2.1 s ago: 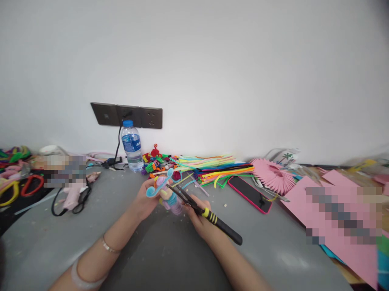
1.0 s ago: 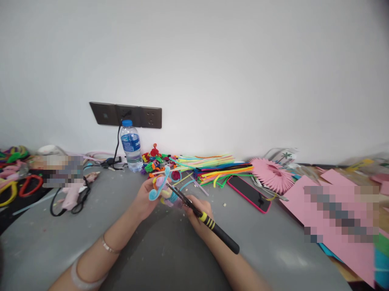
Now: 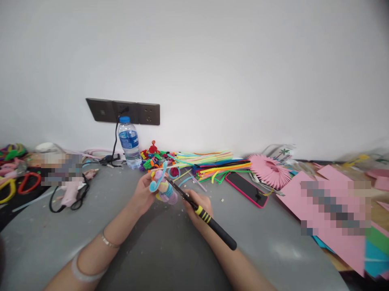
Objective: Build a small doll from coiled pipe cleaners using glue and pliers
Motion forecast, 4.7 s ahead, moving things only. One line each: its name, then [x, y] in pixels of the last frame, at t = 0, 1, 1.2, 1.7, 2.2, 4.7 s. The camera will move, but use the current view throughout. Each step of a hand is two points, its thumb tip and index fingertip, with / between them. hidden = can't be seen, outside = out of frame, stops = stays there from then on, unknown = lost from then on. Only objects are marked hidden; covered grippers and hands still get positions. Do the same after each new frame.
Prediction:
pastel pipe cleaner doll: [163, 186] [160, 189] [166, 194] [160, 196] [158, 194] [146, 195]
black and yellow pliers: [196, 207] [217, 205] [221, 205] [225, 211] [222, 207] [222, 207]
pink hot glue gun: [71, 191] [71, 191] [71, 191] [71, 191] [71, 191] [189, 157]
left hand: [160, 183]/[163, 175] [157, 182]/[162, 174] [165, 192]/[169, 182] [162, 191]/[165, 187] [157, 190]/[160, 187] [135, 184]/[143, 183]

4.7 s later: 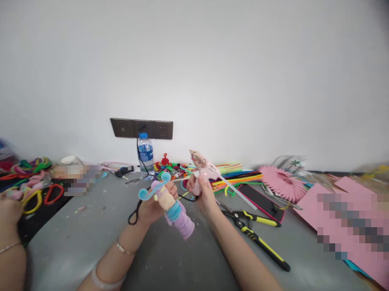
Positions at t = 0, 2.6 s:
pastel pipe cleaner doll: [169, 205] [167, 196]
pink hot glue gun: [204, 169] [198, 197]
right hand: [199, 175]/[193, 175] [190, 206]/[185, 204]

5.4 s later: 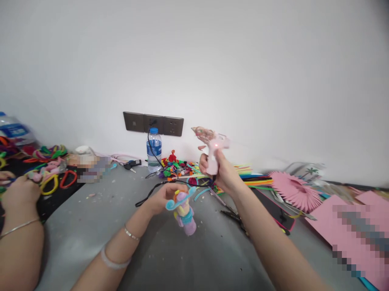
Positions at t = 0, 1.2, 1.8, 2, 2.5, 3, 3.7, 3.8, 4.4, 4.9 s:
pastel pipe cleaner doll: [184, 211] [199, 207] [198, 208] [199, 208] [198, 207] [194, 199] [190, 193] [191, 193] [193, 197] [193, 201]
black and yellow pliers: [237, 219] [237, 219] [237, 219] [251, 225] [252, 230] [246, 210] [219, 211] [218, 211] [215, 213] [216, 213]
pink hot glue gun: [213, 143] [121, 191] [125, 190] stops
left hand: [178, 205]/[182, 200] [198, 201]/[200, 195] [198, 204]/[197, 198] [198, 203]/[196, 200] [197, 203]/[197, 198] [192, 195]/[191, 188] [189, 186]/[188, 182] [190, 188]/[190, 184] [192, 193]/[193, 191] [195, 196]/[195, 193]
right hand: [216, 145]/[201, 150] [115, 209]/[120, 188] [255, 232]/[257, 232] [260, 242]/[264, 246] [250, 235]/[247, 247] [236, 218]/[225, 213] [214, 216]/[207, 221] [212, 218]/[206, 222] [210, 222]/[205, 228] [213, 222]/[207, 230]

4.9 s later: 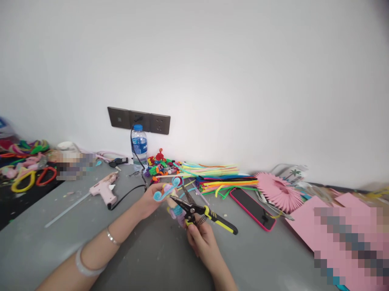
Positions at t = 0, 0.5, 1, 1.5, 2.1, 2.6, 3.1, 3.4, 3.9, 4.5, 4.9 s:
left hand: [172, 195]/[175, 192] [169, 198]/[175, 193] [165, 200]/[172, 196] [165, 198]/[172, 189] [163, 203]/[171, 189] [165, 204]/[172, 193] [163, 203]/[170, 192] [164, 201]/[170, 191] [166, 204]/[173, 193] stops
right hand: [189, 222]/[185, 230] [190, 223]/[186, 232] [192, 227]/[185, 235] [191, 229]/[185, 236] [191, 229]/[184, 237] [191, 230]/[184, 238] [192, 229]/[184, 239] [193, 228]/[184, 238] [193, 230]/[185, 240] [193, 229]/[185, 243] [193, 229]/[186, 244]

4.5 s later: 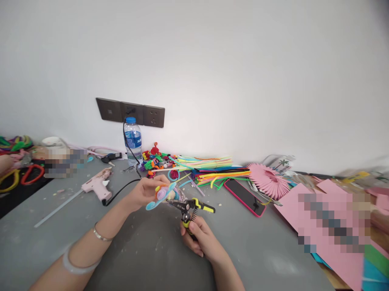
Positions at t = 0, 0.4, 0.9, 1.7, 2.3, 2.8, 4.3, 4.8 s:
pastel pipe cleaner doll: [165, 195] [165, 195] [165, 196] [165, 198] [166, 200] [166, 200] [167, 205] [167, 205]
left hand: [161, 198]/[169, 187] [162, 200]/[171, 191] [162, 200]/[170, 191] [160, 202]/[169, 193] [161, 202]/[164, 202] [162, 200]/[169, 197] [161, 196]/[157, 201] [163, 201]/[163, 202]

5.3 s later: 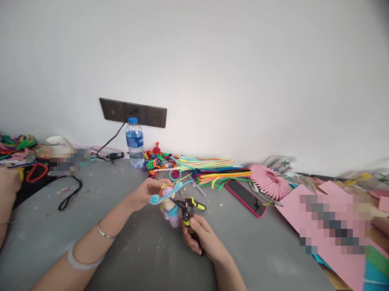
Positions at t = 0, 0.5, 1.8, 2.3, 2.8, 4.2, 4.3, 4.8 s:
right hand: [189, 216]/[183, 231] [189, 217]/[184, 231] [188, 217]/[184, 231] [188, 218]/[183, 232] [188, 218]/[184, 232] [189, 218]/[182, 224] [190, 217]/[182, 223] [189, 228]/[182, 222]

